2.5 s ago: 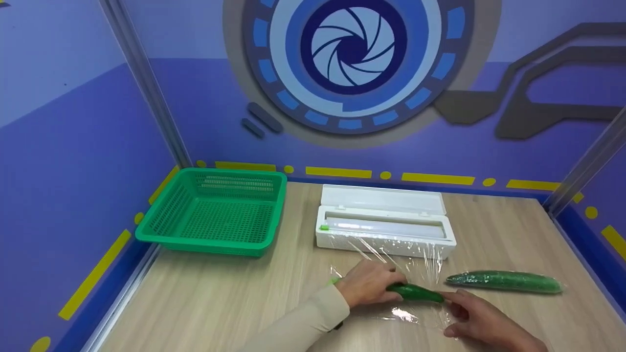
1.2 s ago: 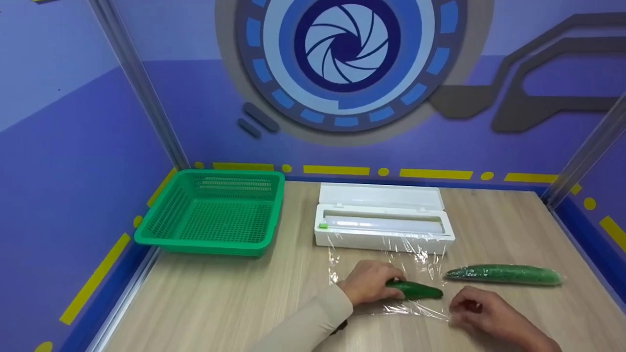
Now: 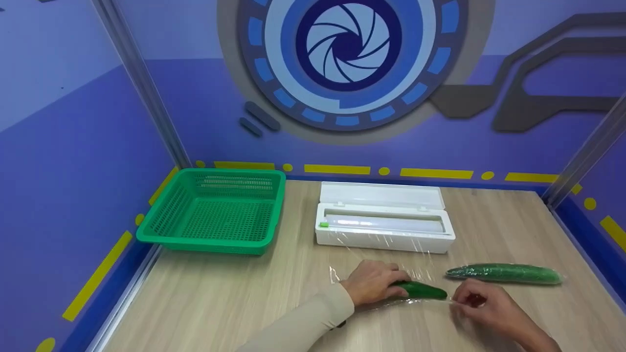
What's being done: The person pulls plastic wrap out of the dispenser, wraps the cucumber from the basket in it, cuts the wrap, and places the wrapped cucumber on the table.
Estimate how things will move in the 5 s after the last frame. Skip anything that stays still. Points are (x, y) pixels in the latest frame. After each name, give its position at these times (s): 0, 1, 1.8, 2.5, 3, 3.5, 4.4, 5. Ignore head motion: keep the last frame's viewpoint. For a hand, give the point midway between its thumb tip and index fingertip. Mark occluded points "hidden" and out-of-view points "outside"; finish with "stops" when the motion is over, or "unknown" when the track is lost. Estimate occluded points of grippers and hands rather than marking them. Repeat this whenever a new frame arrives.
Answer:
green cucumber: (397, 286) (397, 288) (396, 288) (386, 287) stops
clear plastic wrap sheet: (409, 267) (406, 265) (404, 264) (390, 266) stops
left hand: (412, 290) (412, 292) (413, 291) (361, 306) (343, 316) (339, 300) (341, 278) (339, 279)
right hand: (457, 308) (437, 289) (431, 297) stops

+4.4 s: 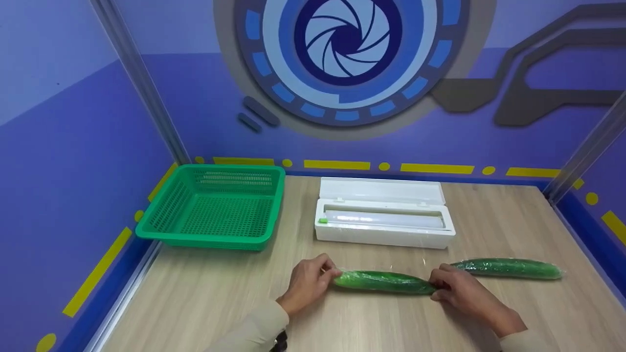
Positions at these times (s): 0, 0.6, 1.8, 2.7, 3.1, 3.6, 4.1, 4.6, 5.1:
left hand: (341, 273) (338, 274) (350, 283) (348, 276) (353, 282) (352, 278) stops

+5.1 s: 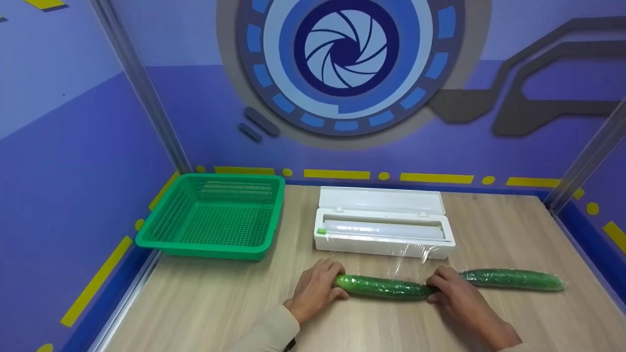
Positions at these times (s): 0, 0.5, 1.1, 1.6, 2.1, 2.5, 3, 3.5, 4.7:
green cucumber: (384, 287) (387, 286) (386, 286) (386, 277) (385, 275) stops
left hand: (350, 288) (348, 284) (347, 284) (347, 276) (346, 274) (344, 271) (323, 240) (327, 232) (330, 229)
right hand: (428, 295) (429, 295) (433, 293) (430, 284) (417, 280) (413, 279) stops

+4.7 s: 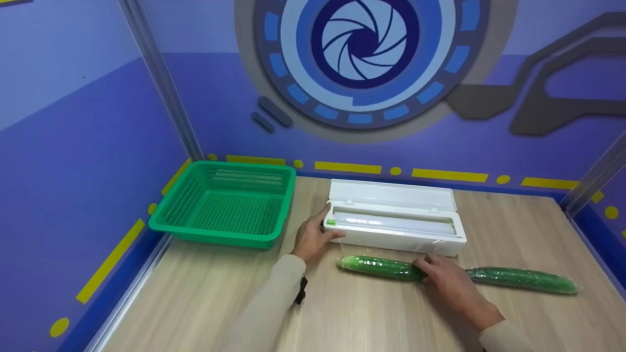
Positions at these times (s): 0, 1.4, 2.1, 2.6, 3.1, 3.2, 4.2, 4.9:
clear plastic wrap sheet: (393, 250) (392, 251) (391, 253) (389, 257) (388, 252) (387, 252) (369, 256) (369, 256)
right hand: (420, 276) (421, 275) (422, 276) (423, 278) (421, 275) (420, 275) (352, 225) (346, 226)

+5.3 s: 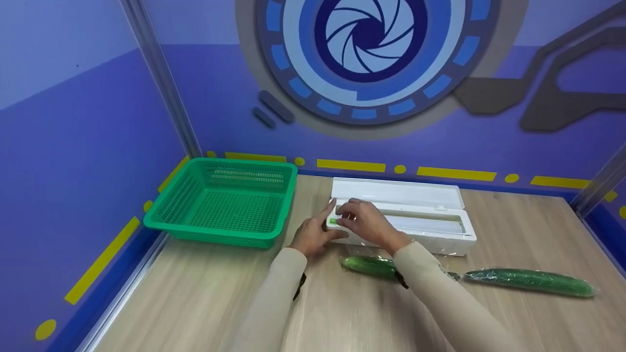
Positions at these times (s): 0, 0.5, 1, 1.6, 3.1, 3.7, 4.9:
small green slide cutter: (334, 221) (333, 222) (336, 221) (339, 220) (362, 224) (379, 225) (398, 227)
right hand: (340, 222) (338, 226) (342, 225) (344, 226) (367, 228) (384, 230) (403, 232)

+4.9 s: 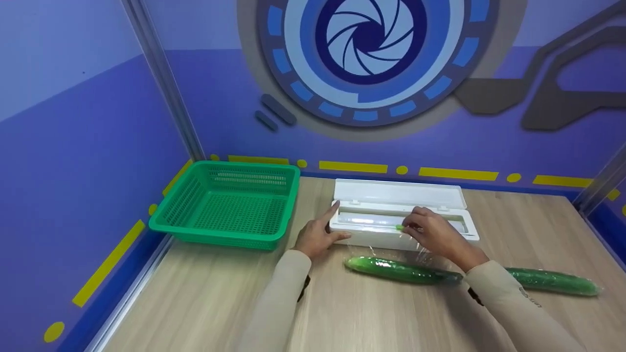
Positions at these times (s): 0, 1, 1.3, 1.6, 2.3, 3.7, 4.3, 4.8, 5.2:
small green slide cutter: (400, 228) (420, 229) (426, 230) (428, 230) (432, 230) (448, 232) (457, 232) (459, 232) (462, 233)
right hand: (405, 232) (424, 235) (431, 236) (434, 236) (439, 237) (453, 237) (463, 238) (466, 238) (469, 238)

